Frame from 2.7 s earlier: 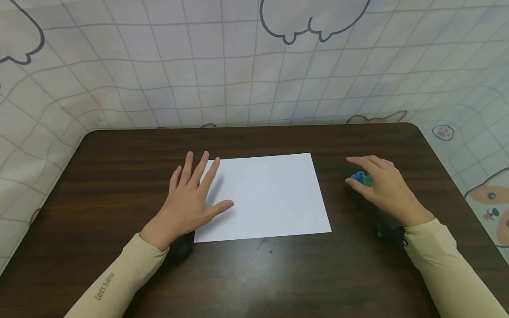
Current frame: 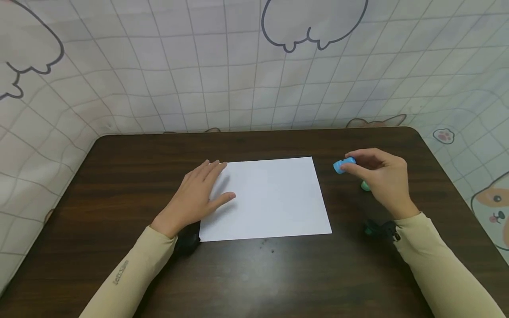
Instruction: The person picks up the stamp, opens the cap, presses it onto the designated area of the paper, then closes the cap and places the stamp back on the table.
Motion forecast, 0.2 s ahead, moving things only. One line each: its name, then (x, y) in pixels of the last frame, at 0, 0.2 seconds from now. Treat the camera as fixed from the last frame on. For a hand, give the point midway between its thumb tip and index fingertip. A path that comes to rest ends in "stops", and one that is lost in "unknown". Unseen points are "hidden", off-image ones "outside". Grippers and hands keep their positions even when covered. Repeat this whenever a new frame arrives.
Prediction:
left hand: (231, 179) (231, 168)

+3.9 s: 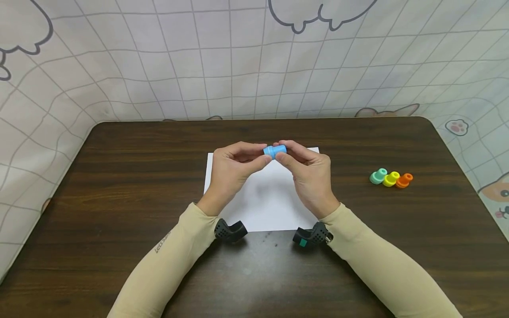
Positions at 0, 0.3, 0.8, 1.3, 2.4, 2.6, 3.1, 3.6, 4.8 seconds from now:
blue stamp: (276, 151) (275, 152) (277, 151) (280, 148) (283, 140) (284, 140) (291, 135) (290, 137) (288, 152)
small blue stamp cap: (266, 151) (265, 152) (266, 151) (266, 149) (245, 153) (243, 155) (239, 160) (236, 163) (237, 165)
left hand: (266, 152) (266, 152) (267, 151) (265, 150) (248, 155) (244, 157) (240, 162) (238, 163) (239, 166)
right hand: (276, 150) (275, 150) (276, 149) (279, 147) (281, 140) (281, 139) (288, 134) (286, 136) (285, 151)

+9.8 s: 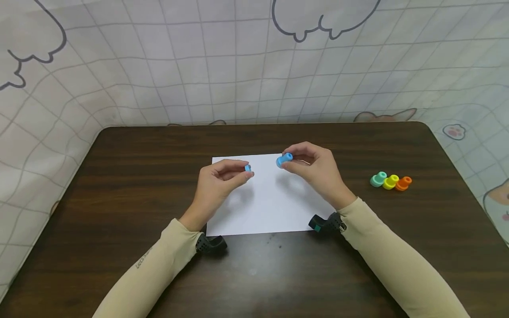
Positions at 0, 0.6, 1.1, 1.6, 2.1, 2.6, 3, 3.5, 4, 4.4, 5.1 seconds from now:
blue stamp: (285, 160) (285, 166) (280, 170) (279, 172) (278, 173) (278, 175) (278, 175) (274, 182) (274, 187) (274, 189) (260, 180)
small blue stamp cap: (247, 168) (262, 168) (267, 171) (269, 173) (268, 175) (267, 176) (267, 177) (267, 188) (272, 198) (274, 199) (263, 189)
left hand: (250, 170) (263, 169) (268, 172) (269, 175) (269, 176) (269, 177) (268, 179) (266, 175) (270, 183) (272, 184) (259, 177)
right hand: (281, 160) (282, 165) (280, 169) (278, 171) (279, 173) (279, 176) (278, 175) (275, 180) (271, 184) (272, 185) (295, 169)

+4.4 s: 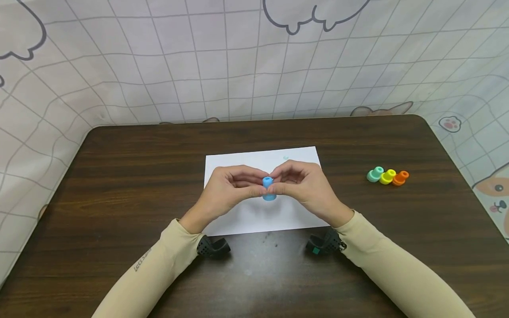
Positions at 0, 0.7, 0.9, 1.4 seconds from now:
blue stamp: (269, 187) (255, 179) (241, 173) (208, 169)
small blue stamp cap: (270, 198) (258, 188) (245, 181) (212, 176)
left hand: (267, 183) (253, 176) (240, 172) (207, 166)
right hand: (267, 184) (291, 167) (307, 159) (342, 153)

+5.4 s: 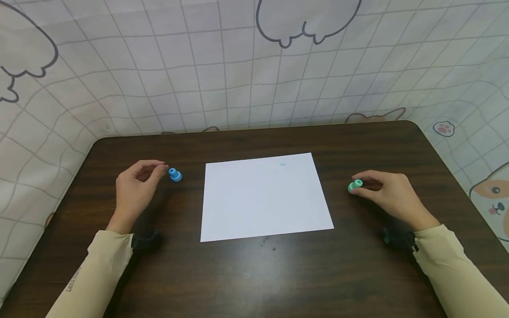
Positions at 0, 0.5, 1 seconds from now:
mint green stamp: (355, 185) (352, 181) (342, 172)
left hand: (168, 166) (187, 167) (201, 171)
right hand: (347, 185) (346, 180) (338, 171)

